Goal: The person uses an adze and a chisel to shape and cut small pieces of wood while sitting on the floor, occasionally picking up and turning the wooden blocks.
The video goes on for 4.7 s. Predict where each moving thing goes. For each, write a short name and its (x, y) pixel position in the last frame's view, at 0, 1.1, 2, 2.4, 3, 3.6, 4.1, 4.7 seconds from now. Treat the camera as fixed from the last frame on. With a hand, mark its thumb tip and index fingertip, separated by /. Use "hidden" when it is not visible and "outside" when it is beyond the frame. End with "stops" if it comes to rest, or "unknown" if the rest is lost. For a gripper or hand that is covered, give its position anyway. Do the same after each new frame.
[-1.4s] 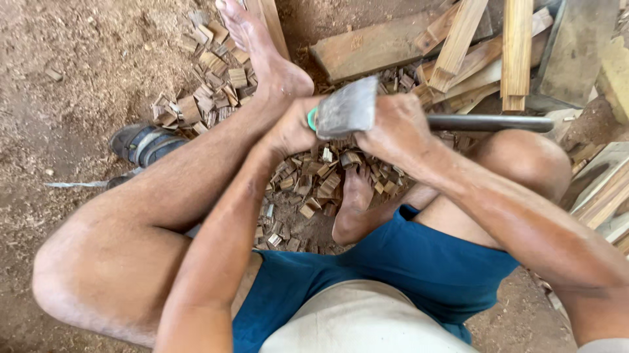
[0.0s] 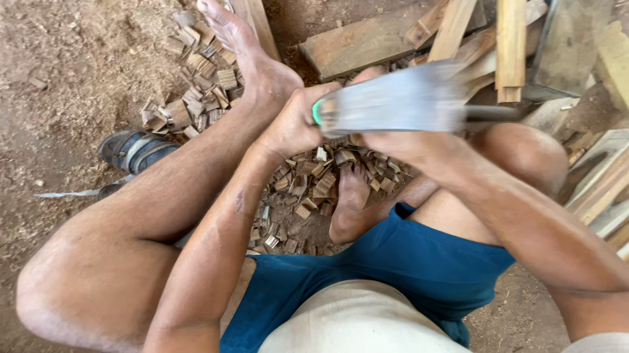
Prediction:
steel adze with dark handle: (391, 102) (446, 102) (423, 107) (381, 111) (370, 116) (404, 75) (412, 70) (393, 113)
green-handled chisel: (317, 112) (328, 112) (325, 112) (317, 110) (313, 107) (315, 98) (326, 109) (317, 114)
left hand: (347, 131)/(351, 103) (337, 127)/(341, 113) (353, 134)/(356, 108) (347, 133)/(346, 111) (338, 133)/(334, 118) (328, 115)/(337, 91) (337, 129)/(355, 96) (346, 135)/(351, 107)
right hand: (352, 116)/(352, 104) (368, 104)/(375, 97) (358, 118)/(359, 109) (343, 131)/(345, 114) (343, 124)/(333, 108) (354, 110)/(359, 89) (359, 110)/(362, 91) (349, 130)/(347, 115)

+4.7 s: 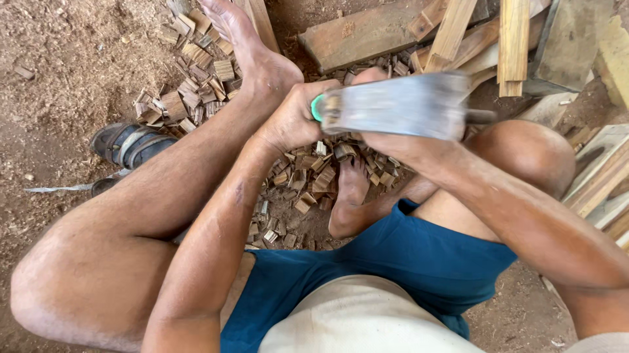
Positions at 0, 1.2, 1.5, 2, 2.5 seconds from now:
steel adze with dark handle: (395, 107) (396, 103) (391, 115) (373, 109) (417, 63)
green-handled chisel: (316, 108) (318, 110) (316, 108) (301, 100) (327, 104)
left hand: (346, 130)/(350, 101) (347, 128)/(351, 102) (343, 131)/(339, 113) (331, 121)/(330, 106) (336, 123)/(344, 100)
right hand: (350, 124)/(350, 109) (349, 113)/(347, 102) (346, 126)/(340, 109) (352, 114)/(347, 92) (361, 106)/(364, 85)

